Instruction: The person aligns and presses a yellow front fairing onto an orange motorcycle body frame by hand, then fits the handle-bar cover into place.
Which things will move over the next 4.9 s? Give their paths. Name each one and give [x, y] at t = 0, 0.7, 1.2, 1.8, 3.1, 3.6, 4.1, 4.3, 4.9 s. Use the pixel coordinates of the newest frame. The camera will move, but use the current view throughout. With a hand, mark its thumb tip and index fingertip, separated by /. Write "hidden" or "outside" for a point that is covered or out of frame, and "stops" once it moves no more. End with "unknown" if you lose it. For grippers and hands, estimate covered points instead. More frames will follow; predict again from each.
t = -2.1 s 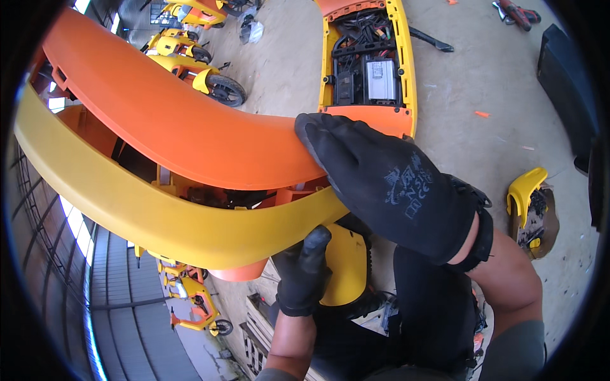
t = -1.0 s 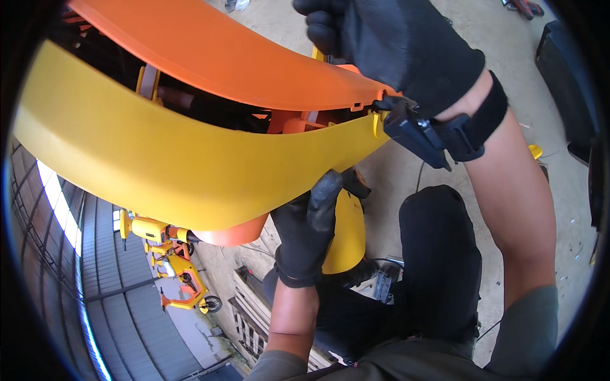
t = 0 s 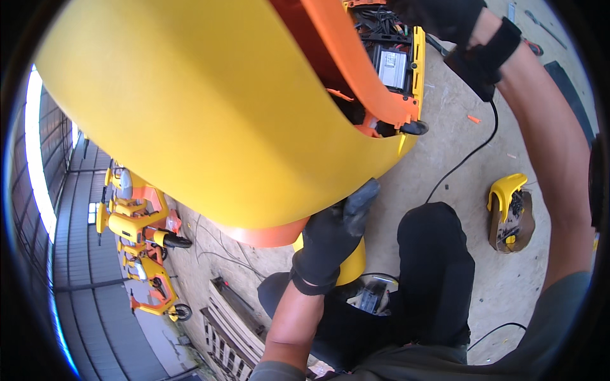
yellow front fairing: [210, 119] [212, 121] [205, 106] [179, 134] [205, 140] [194, 139] [186, 111] [165, 85] [169, 46]
left hand: [364, 193]/[366, 180] [364, 189]/[365, 176] [362, 177]/[360, 171] [364, 186]/[358, 164] [357, 179]/[361, 179] [353, 177]/[355, 174] [357, 170]/[358, 170] [358, 162]/[358, 164] [360, 165]/[354, 162]
right hand: outside [344, 0]/[378, 25] outside outside/[367, 3] [368, 106]/[336, 54] [360, 109]/[330, 53] [362, 109]/[343, 72] [372, 77]/[355, 63] [252, 140]/outside

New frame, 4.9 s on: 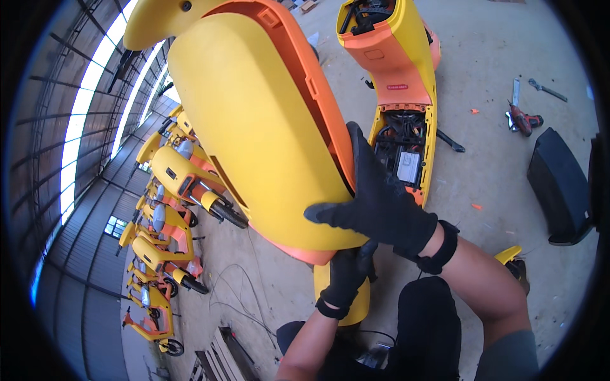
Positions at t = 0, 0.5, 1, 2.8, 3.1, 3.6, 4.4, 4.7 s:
yellow front fairing: [262, 138] [257, 136] [259, 145] [271, 142] [270, 140] [266, 146] stops
left hand: [373, 241]/[370, 239] [362, 245]/[359, 239] [255, 240]/[220, 210] [308, 235]/[263, 233] [299, 238]/[258, 230] [272, 249]/[249, 213] [265, 251]/[252, 207] [267, 255]/[254, 210]
right hand: [312, 214]/[352, 128] [345, 217]/[361, 184] [336, 88]/[320, 123] [318, 131]/[313, 112] [338, 126]/[319, 124] [337, 130]/[320, 129] [334, 176]/[332, 141] [337, 178]/[338, 147]

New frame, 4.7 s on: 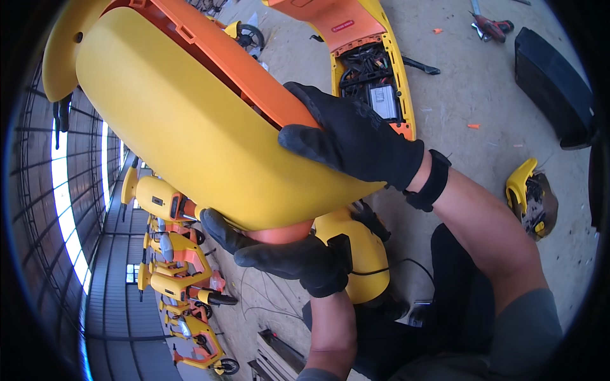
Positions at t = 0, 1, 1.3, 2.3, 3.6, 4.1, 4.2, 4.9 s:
yellow front fairing: [195, 133] [184, 134] [171, 110] [188, 123] [170, 107] [183, 98] [190, 96] [190, 105]
left hand: [238, 258]/[212, 210] [272, 204]/[213, 212] [258, 241]/[231, 210] [263, 192]/[222, 212] [275, 207]/[238, 209] [317, 176]/[258, 190] [332, 186]/[269, 196] [205, 216]/[171, 181]
right hand: [285, 137]/[281, 102] [128, 19]/[137, 11] outside [109, 1]/[113, 13] [116, 51]/[129, 19] [118, 31]/[155, 5] [122, 24]/outside [192, 34]/outside

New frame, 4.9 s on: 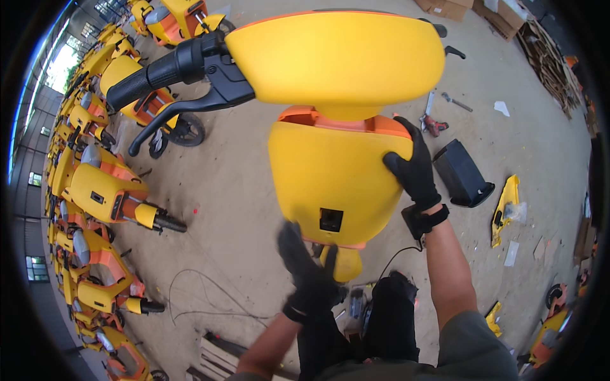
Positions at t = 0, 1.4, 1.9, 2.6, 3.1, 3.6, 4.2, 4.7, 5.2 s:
yellow front fairing: [335, 176] [354, 186] [358, 182] [374, 195] [367, 203] [370, 200] [365, 189] [362, 192] [358, 188]
left hand: [336, 244]/[297, 221] [311, 172]/[304, 151] [315, 165]/[310, 138] [354, 186]/[377, 133] [359, 173]/[377, 127] [344, 174]/[379, 129] [348, 171]/[380, 128] [334, 156]/[365, 115] [343, 151]/[365, 114]
right hand: [382, 155]/[397, 120] [366, 178]/[390, 130] [363, 176]/[394, 126] [366, 162]/[386, 120] [353, 158]/[380, 114] [349, 158]/[382, 123] [346, 216]/[381, 175] [356, 212]/[382, 176] [356, 212]/[370, 181]

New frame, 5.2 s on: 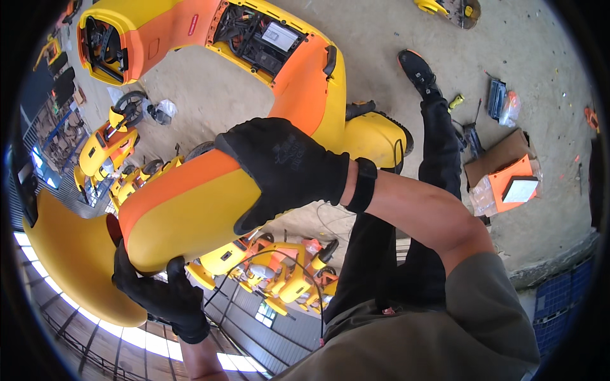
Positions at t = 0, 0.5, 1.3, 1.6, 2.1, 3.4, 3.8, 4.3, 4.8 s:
yellow front fairing: [214, 210] [254, 208] [284, 190] [283, 193] [286, 202] [284, 196] [288, 193] [293, 211] [301, 220]
left hand: [163, 253]/[125, 244] [262, 217]/[217, 166] [324, 127]/[295, 95] [309, 109]/[278, 113] [305, 115]/[276, 111] [300, 113]/[286, 97] [300, 116]/[286, 99] [323, 112]/[294, 92] [331, 113]/[295, 115]
right hand: [242, 223]/[229, 150] [241, 199]/[230, 131] [321, 98]/[316, 81] [320, 100]/[316, 81] [324, 107]/[325, 90] [320, 106]/[328, 119] [326, 102]/[329, 119] [330, 127]/[330, 135] [334, 216]/[328, 170]

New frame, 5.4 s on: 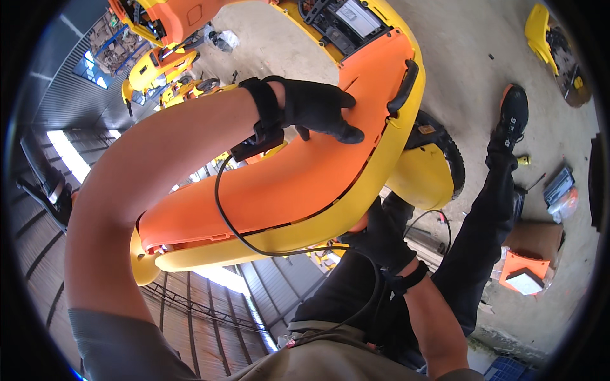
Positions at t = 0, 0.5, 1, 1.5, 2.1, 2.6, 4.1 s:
yellow front fairing: [305, 233] [300, 232] [296, 225] [294, 208] [291, 202] [291, 204] [300, 211]
left hand: [359, 142]/[347, 109] [361, 142]/[349, 109] [362, 134]/[329, 122] [280, 249]/[268, 147] [275, 233]/[260, 164] [271, 231]/[258, 154] [352, 188]/[329, 147]
right hand: [339, 235]/[355, 193] [340, 233]/[354, 194] [337, 231]/[362, 191] [330, 221]/[363, 186] [320, 213]/[351, 178] [315, 212]/[350, 177] [359, 148]/[352, 146]

